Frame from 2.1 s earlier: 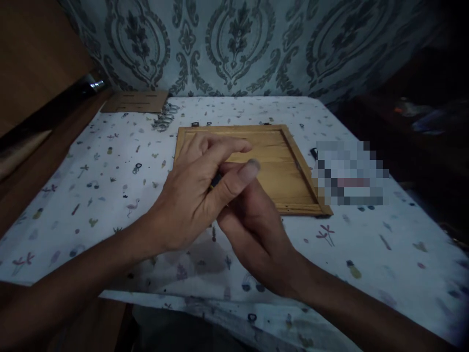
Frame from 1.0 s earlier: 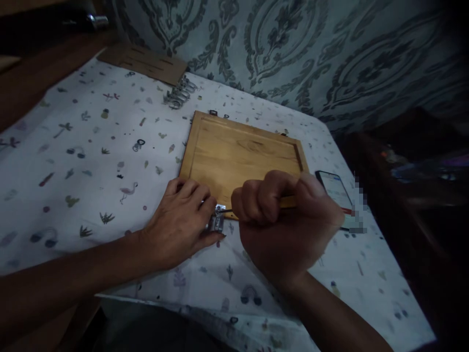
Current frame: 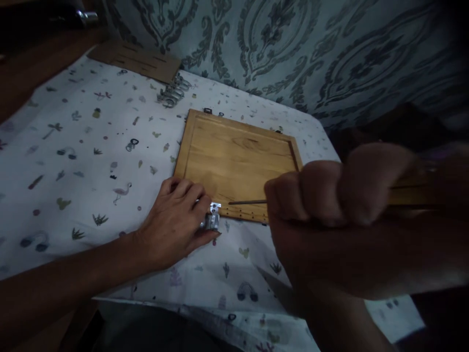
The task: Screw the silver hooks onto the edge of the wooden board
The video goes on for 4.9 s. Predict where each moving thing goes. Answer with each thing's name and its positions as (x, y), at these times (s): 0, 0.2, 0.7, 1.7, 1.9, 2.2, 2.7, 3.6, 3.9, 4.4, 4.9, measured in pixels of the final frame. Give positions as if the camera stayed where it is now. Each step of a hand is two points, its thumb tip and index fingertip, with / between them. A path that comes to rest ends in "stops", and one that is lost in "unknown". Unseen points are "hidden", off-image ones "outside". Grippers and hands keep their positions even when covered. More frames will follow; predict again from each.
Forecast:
yellow-handled screwdriver: (344, 198) (301, 199) (274, 188) (257, 192) (261, 183) (268, 183) (262, 187) (249, 196) (248, 196) (289, 197) (266, 195)

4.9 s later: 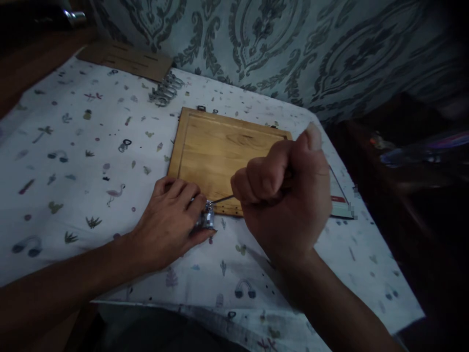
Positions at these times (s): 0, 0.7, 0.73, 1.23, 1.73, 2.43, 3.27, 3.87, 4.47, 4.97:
yellow-handled screwdriver: (253, 191) (241, 196) (240, 195) (247, 192) (242, 199) (284, 197) hidden hidden (252, 193) (257, 197)
left hand: (212, 224)/(203, 204) (212, 222)/(203, 206) (212, 223)/(203, 206) (212, 224)/(202, 205) (213, 225)/(202, 206) (214, 240)/(206, 193) (168, 167)/(163, 164) (168, 163)/(165, 164) (128, 107)/(121, 97) (152, 100)/(147, 89)
right hand: (294, 112)/(288, 188) (265, 148)/(278, 212) (268, 141)/(278, 209) (264, 141)/(278, 203) (251, 156)/(272, 214) (319, 153)/(319, 198) unknown

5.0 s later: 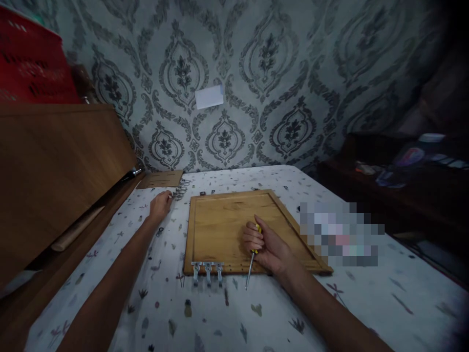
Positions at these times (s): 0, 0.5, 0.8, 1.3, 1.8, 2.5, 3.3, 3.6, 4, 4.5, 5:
yellow-handled screwdriver: (254, 253) (253, 253) (252, 257) (254, 256) (273, 312) (263, 316) (259, 311) stops
silver metal hook: (177, 197) (174, 199) (172, 200) (207, 218) (236, 261) (232, 275) (231, 270) stops
right hand: (249, 217)/(259, 230) (250, 215)/(260, 231) (249, 215)/(259, 231) (241, 222)/(248, 228) (241, 282)/(244, 271) (229, 282)/(239, 291) (227, 276)/(234, 284) (226, 277)/(233, 283) (226, 276)/(231, 284) (226, 277)/(233, 284) (228, 279)/(234, 288)

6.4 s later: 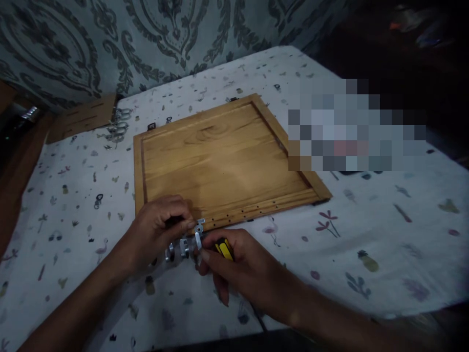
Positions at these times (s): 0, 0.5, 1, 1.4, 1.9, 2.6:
yellow-handled screwdriver: (236, 274) (275, 252) (234, 199) (219, 203) (201, 210) (199, 213)
left hand: (196, 218)/(188, 235) (196, 218)/(188, 233) (195, 221)/(195, 226) (195, 221)/(197, 227) (195, 223)/(192, 233) (186, 219)/(190, 223)
right hand: (198, 250)/(202, 260) (267, 167)/(300, 225) (220, 131)/(257, 211) (206, 143)/(234, 212) (174, 168)/(211, 224) (168, 161)/(214, 218)

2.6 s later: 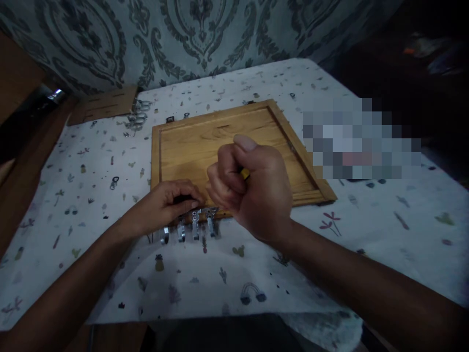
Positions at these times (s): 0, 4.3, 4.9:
yellow-handled screwdriver: (236, 183) (221, 219) (215, 209)
left hand: (202, 203)/(204, 209) outside (137, 166)/(145, 169)
right hand: (217, 136)/(247, 190) (226, 157)/(249, 211) (214, 161)/(247, 216)

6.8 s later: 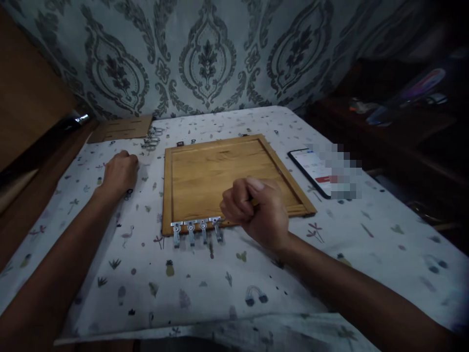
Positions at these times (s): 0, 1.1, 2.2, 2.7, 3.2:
yellow-handled screwdriver: (242, 205) (246, 197) (250, 200) stops
left hand: (142, 166)/(138, 162) (220, 204)/(216, 205) (221, 217)/(221, 220) (221, 216)/(221, 220) (221, 217)/(218, 221)

